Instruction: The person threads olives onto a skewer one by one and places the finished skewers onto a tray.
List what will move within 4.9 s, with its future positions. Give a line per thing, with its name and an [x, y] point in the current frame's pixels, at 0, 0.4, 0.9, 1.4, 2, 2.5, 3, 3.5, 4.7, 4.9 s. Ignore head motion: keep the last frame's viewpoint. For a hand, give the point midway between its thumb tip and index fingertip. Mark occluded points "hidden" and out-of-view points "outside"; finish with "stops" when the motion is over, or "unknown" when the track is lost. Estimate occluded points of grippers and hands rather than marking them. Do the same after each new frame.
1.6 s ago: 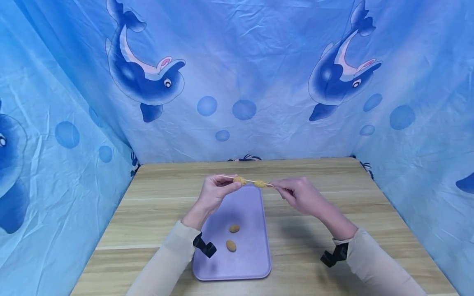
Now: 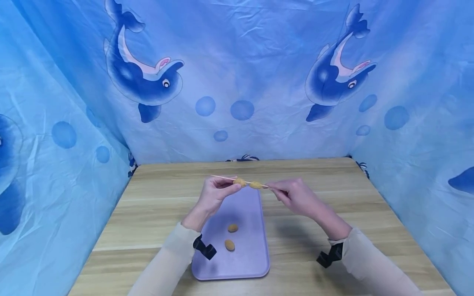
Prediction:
wooden skewer: [256, 184] [256, 185] [266, 187] [275, 189] stops
yellow olive: [256, 185] [255, 186] [265, 188] [272, 189] stops
yellow olive: [239, 183] [240, 183] [249, 184] [257, 185] stops
yellow olive: [233, 228] [233, 228] [233, 227] [231, 196] [224, 172] [227, 174] [227, 171] stops
left hand: [237, 183] [237, 185] [230, 225] [227, 202] [220, 174] [223, 174] [223, 172] [223, 171] [221, 167] [220, 167]
right hand: [264, 189] [264, 190] [272, 192] [280, 195] [284, 195] stops

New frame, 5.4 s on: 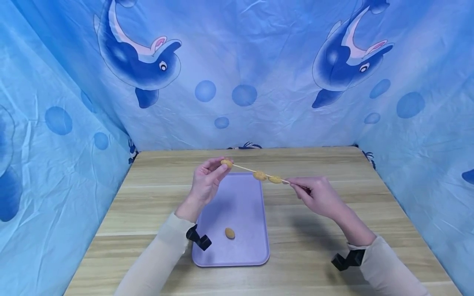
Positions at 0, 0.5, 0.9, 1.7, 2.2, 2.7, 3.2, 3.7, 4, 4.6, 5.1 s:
wooden skewer: [276, 179] [274, 180] [272, 180] [270, 179] [268, 179] [267, 178] [266, 178] [266, 178] [270, 175] [277, 173] [280, 174]
yellow olive: [276, 179] [274, 180] [272, 180] [269, 179] [267, 180] [266, 178] [265, 178] [265, 178] [269, 175] [277, 173] [280, 175]
yellow olive: [259, 175] [258, 176] [256, 176] [253, 175] [252, 176] [250, 174] [249, 174] [249, 174] [253, 172] [261, 169] [264, 171]
yellow olive: [227, 164] [230, 167] [230, 168] [232, 169] [233, 170] [234, 170] [235, 170] [236, 170] [240, 170] [248, 166] [251, 167]
yellow olive: [230, 234] [230, 234] [230, 234] [230, 234] [230, 234] [230, 234] [230, 234] [230, 234] [230, 234] [230, 234] [232, 215]
left hand: [222, 164] [224, 167] [224, 167] [226, 170] [226, 171] [227, 172] [229, 172] [229, 172] [235, 180] [227, 236] [229, 218]
right hand: [285, 185] [284, 186] [281, 186] [278, 186] [276, 185] [274, 185] [273, 184] [273, 184] [279, 181] [287, 179] [290, 180]

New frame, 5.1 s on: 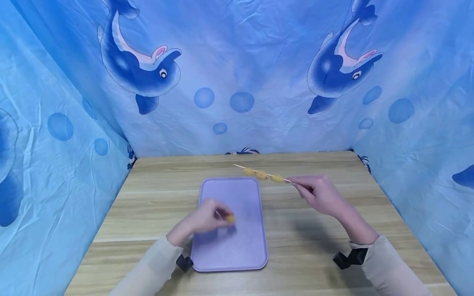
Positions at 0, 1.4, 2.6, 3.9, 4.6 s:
yellow olive: [230, 219] [225, 167] [222, 161] stops
left hand: [227, 222] [222, 169] [216, 161] stops

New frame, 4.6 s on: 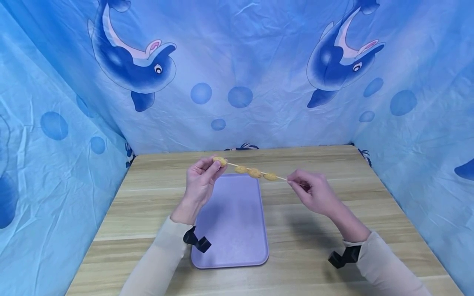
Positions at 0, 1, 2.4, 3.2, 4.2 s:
yellow olive: [219, 162] [220, 164] [222, 166] [221, 168] [225, 171]
left hand: [215, 160] [216, 163] [216, 165] [216, 167] [221, 169]

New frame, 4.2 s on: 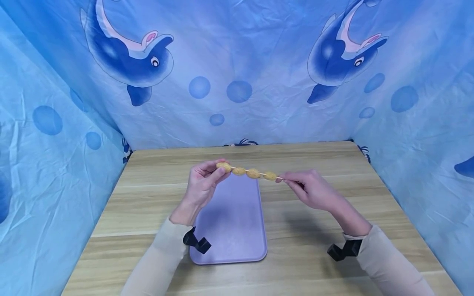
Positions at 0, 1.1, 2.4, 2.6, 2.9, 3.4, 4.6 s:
wooden skewer: [270, 175] [269, 176] [265, 182] [262, 189] [254, 197] [240, 201] [235, 208]
yellow olive: [270, 176] [270, 177] [265, 182] [262, 189] [254, 197] [240, 200] [234, 203]
yellow olive: [253, 173] [253, 174] [250, 177] [248, 180] [244, 184] [237, 184] [233, 191]
yellow olive: [239, 171] [239, 171] [237, 172] [236, 171] [237, 171] [235, 171] [231, 181]
yellow olive: [224, 167] [224, 168] [224, 167] [226, 163] [231, 160] [235, 160] [230, 171]
left hand: [220, 165] [221, 166] [218, 165] [219, 162] [225, 157] [228, 156] [193, 199]
right hand: [279, 183] [277, 184] [280, 194] [273, 205] [258, 221] [236, 224] [231, 227]

